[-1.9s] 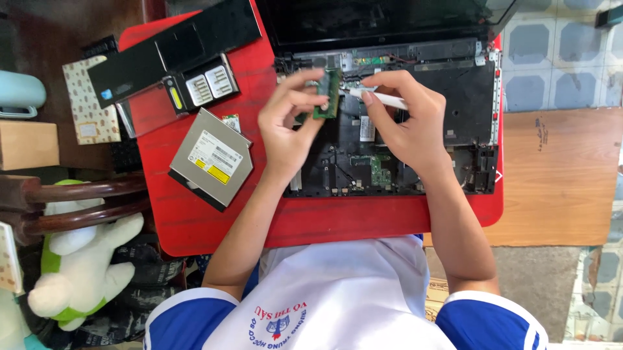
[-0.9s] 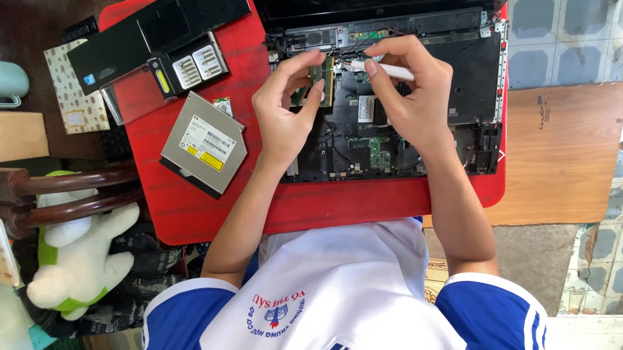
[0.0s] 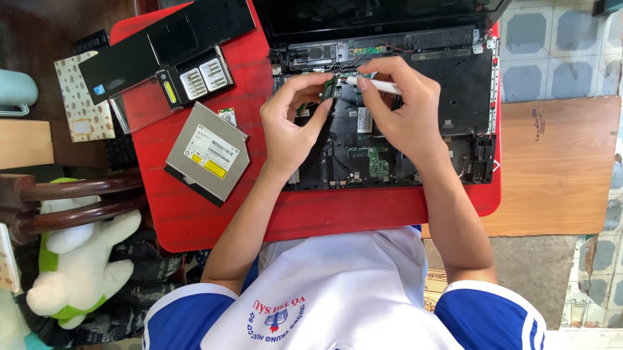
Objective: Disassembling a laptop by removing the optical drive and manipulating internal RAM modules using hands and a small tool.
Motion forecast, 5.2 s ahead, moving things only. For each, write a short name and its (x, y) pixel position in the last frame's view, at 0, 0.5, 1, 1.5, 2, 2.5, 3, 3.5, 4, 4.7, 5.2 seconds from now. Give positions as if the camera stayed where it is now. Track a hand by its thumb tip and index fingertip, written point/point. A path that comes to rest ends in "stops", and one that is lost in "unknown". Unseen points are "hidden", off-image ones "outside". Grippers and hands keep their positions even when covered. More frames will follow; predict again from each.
green RAM module: (329, 91) (328, 97) (306, 83) (299, 80) (304, 81) (301, 81) (297, 83) (297, 83) (301, 84) (307, 85) (309, 85)
small white pen-shaped tool: (375, 85) (375, 88) (374, 93) (367, 96) (364, 94) (363, 93) (362, 95) (363, 99) (358, 96) (366, 88) (364, 91)
left hand: (332, 98)/(327, 78) (334, 101)/(325, 80) (306, 87)/(284, 69) (296, 84)/(273, 72) (301, 85)/(278, 75) (299, 86)/(273, 69) (295, 91)/(268, 70) (294, 89)/(264, 68) (298, 91)/(270, 80) (306, 93)/(279, 77) (307, 88)/(280, 73)
right hand: (361, 78)/(361, 74) (360, 80)/(356, 73) (359, 87)/(358, 82) (353, 89)/(352, 87) (352, 88)/(350, 86) (351, 87)/(350, 85) (350, 91)/(352, 91) (347, 93)/(350, 93) (348, 92)/(349, 89) (355, 84)/(354, 81) (353, 85)/(350, 81)

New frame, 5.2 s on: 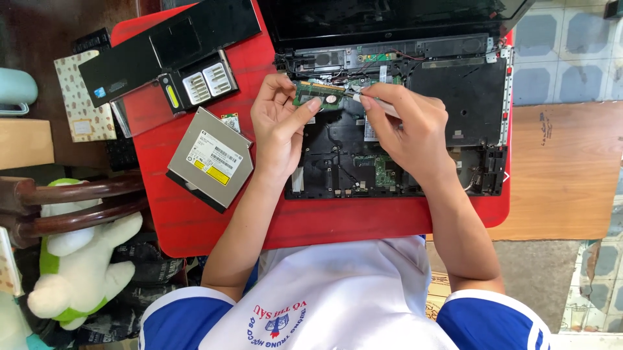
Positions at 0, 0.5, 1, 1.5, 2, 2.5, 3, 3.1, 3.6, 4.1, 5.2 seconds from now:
green RAM module: (319, 95) (318, 95) (318, 95) (315, 93) (320, 95) (333, 112) (330, 108) (330, 108) (332, 110) (331, 111) (321, 118)
left hand: (317, 100)/(289, 83) (316, 99)/(289, 83) (315, 100)/(290, 84) (310, 95)/(287, 79) (314, 93)/(305, 77) (336, 106)/(327, 84) (332, 104)/(325, 85) (332, 104)/(324, 84) (335, 107)/(327, 88) (334, 109)/(328, 92) (336, 112)/(322, 100)

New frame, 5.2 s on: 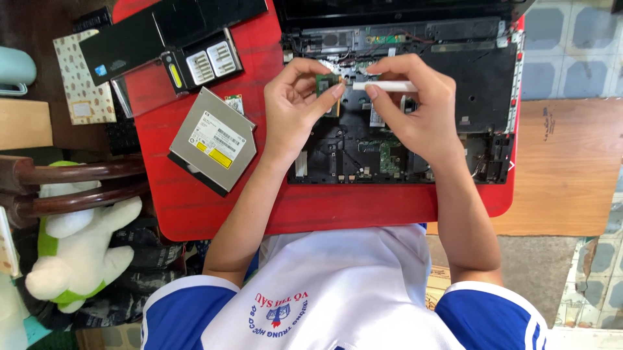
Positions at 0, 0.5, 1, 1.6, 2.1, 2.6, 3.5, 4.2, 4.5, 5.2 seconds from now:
right hand: (368, 84)/(371, 73) (382, 73)/(368, 75) (373, 84)/(374, 70) (369, 88)/(369, 73) (372, 84)/(364, 82) (378, 78)/(363, 87) (365, 88)/(364, 73) (365, 90)/(359, 81) (365, 89)/(359, 82) (368, 90)/(363, 87)

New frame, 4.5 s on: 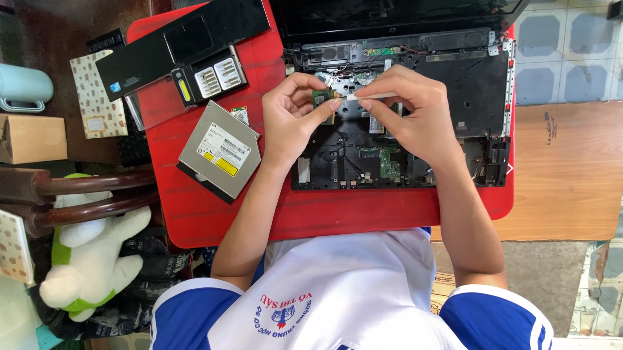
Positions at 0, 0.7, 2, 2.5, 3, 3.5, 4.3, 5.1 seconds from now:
left hand: (341, 102)/(323, 86) (341, 103)/(324, 88) (339, 102)/(322, 87) (342, 106)/(328, 96) (345, 106)/(328, 95) (339, 104)/(323, 91) (344, 105)/(331, 97) (339, 106)/(324, 91)
right hand: (362, 98)/(356, 92) (365, 99)/(360, 96) (360, 96)/(357, 97) (366, 93)/(367, 106) (363, 97)/(366, 88) (362, 97)/(360, 100) (366, 90)/(367, 104) (367, 95)/(357, 102)

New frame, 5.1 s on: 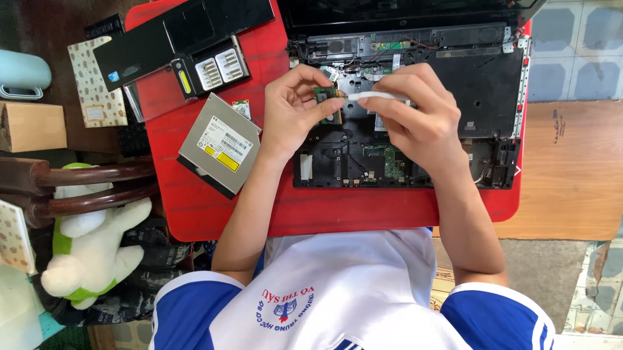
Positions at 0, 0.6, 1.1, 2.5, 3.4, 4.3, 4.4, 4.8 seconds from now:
green RAM module: (329, 104) (328, 109) (329, 109) (337, 94) (350, 90) (355, 90) stops
small white pen-shaped tool: (378, 96) (374, 101) (381, 106) (403, 81) (397, 83) (404, 76) (405, 80) (407, 75)
left hand: (344, 102)/(329, 86) (348, 106)/(335, 86) (347, 103)/(334, 83) (345, 101)/(339, 65) (359, 113)/(352, 66) (360, 119)/(355, 66) (360, 119)/(357, 67) (360, 109)/(359, 65)
right hand: (374, 92)/(363, 100) (363, 95)/(362, 88) (367, 96)/(364, 89) (390, 75)/(396, 69) (383, 74)/(383, 76) (392, 70)/(397, 60) (401, 66)/(399, 60) (396, 72)/(400, 55)

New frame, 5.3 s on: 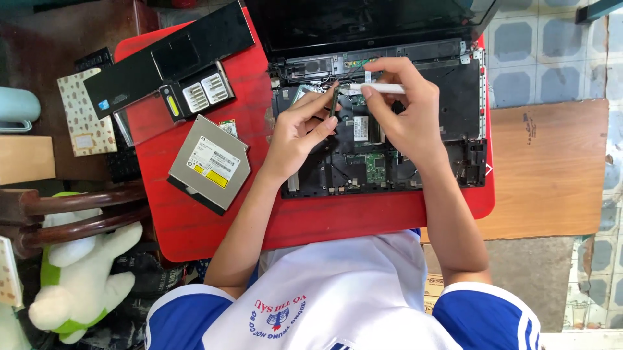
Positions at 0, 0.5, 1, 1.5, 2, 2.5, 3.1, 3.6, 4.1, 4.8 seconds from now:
green RAM module: (334, 103) (336, 105) (338, 106) (335, 105) (335, 106) (336, 106) (337, 109) (334, 115) stops
small white pen-shaped tool: (377, 87) (378, 89) (380, 93) (377, 92) (376, 93) (377, 92) (377, 94) (373, 100) (371, 103) (364, 111)
left hand: (336, 121)/(336, 85) (341, 125)/(337, 89) (341, 125)/(339, 91) (339, 125)/(340, 89) (341, 126)/(340, 89) (339, 125)/(340, 88) (342, 128)/(340, 90) (346, 136)/(340, 94) stops
right hand: (365, 86)/(366, 73) (367, 84)/(365, 69) (368, 82)/(360, 74) (368, 87)/(367, 62) (367, 87)/(366, 65) (367, 88)/(367, 64) (368, 88)/(367, 66) (364, 95)/(359, 72) (363, 99)/(356, 77) (355, 109)/(345, 86)

